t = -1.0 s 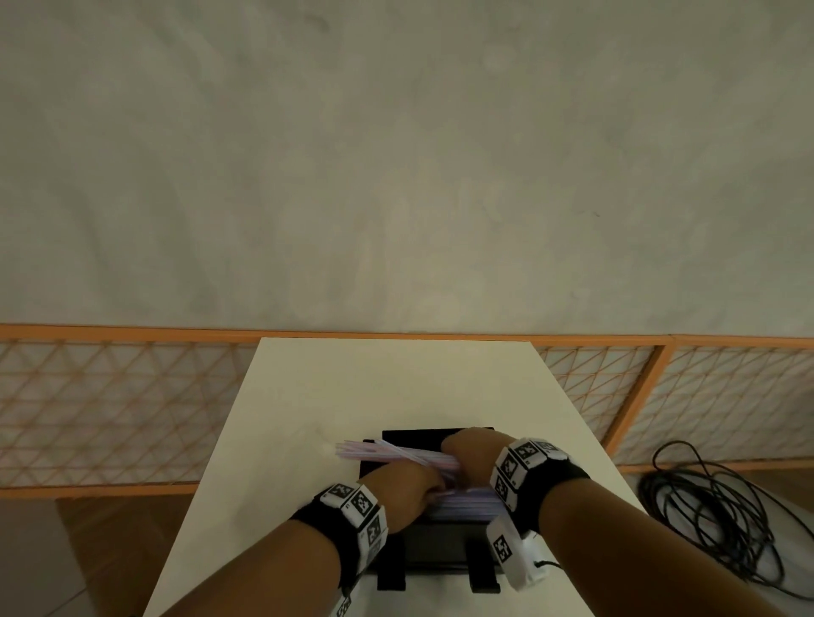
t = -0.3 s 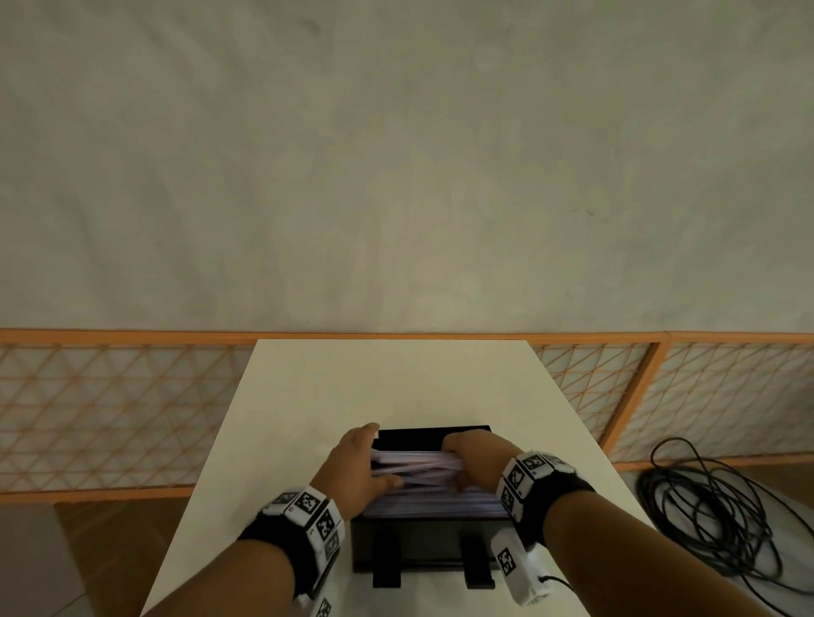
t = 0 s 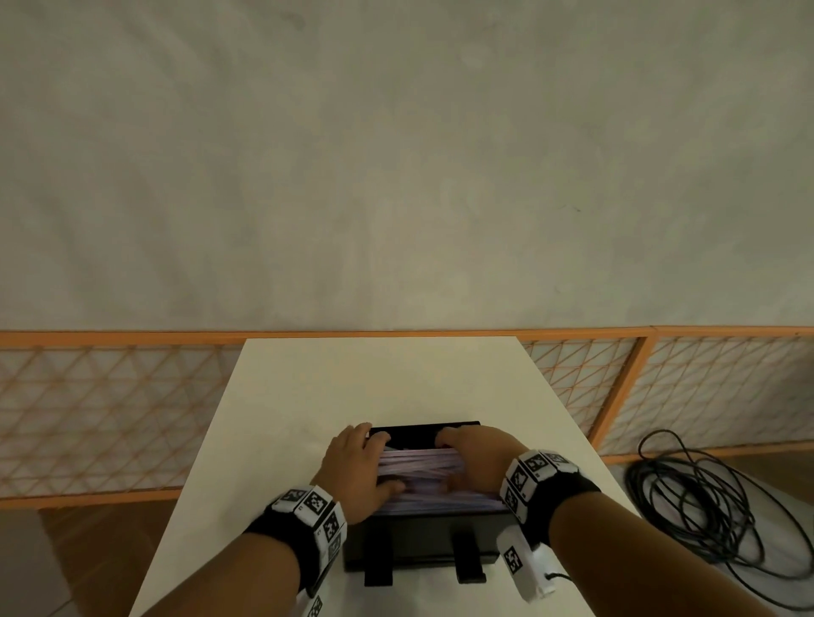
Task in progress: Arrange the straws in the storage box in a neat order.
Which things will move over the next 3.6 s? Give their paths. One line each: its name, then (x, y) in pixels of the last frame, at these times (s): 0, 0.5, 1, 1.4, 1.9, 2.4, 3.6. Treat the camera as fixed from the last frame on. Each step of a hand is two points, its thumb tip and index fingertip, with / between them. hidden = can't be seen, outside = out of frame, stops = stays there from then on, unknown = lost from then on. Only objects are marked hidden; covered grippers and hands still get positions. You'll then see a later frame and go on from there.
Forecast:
bunch of purple straws: (417, 467) (424, 478) stops
left hand: (411, 480)/(386, 431) (382, 474)/(375, 473) (397, 498)/(387, 465) (386, 488)/(379, 461) (387, 486)/(381, 465) (394, 496)/(381, 446) (368, 470)/(350, 486)
right hand: (440, 484)/(436, 445) (464, 468)/(454, 453) (461, 475)/(435, 461) (501, 491)/(479, 455) (489, 475)/(474, 461) (486, 446)/(473, 441) (486, 459)/(493, 469)

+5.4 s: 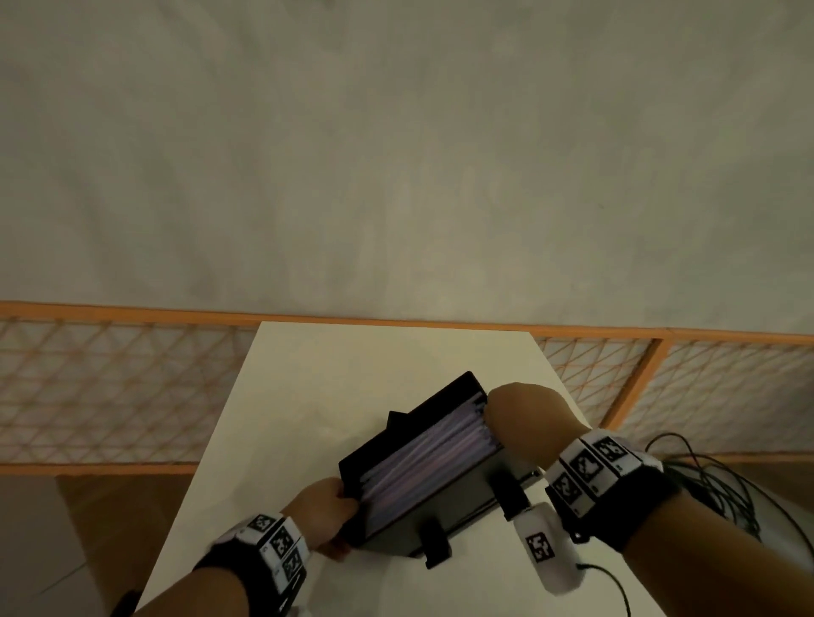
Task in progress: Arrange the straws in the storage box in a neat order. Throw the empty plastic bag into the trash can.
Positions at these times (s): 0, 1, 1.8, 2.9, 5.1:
black storage box: (432, 481) (432, 498) (423, 494) (438, 490) (438, 490)
left hand: (349, 506)/(356, 514) (364, 478)/(379, 481) (339, 450)/(321, 473) (377, 469)/(380, 478) (277, 600)/(267, 567)
right hand: (501, 409)/(505, 420) (472, 424)/(473, 425) (506, 440)/(508, 442) (480, 472)/(466, 470) (369, 600)/(369, 615)

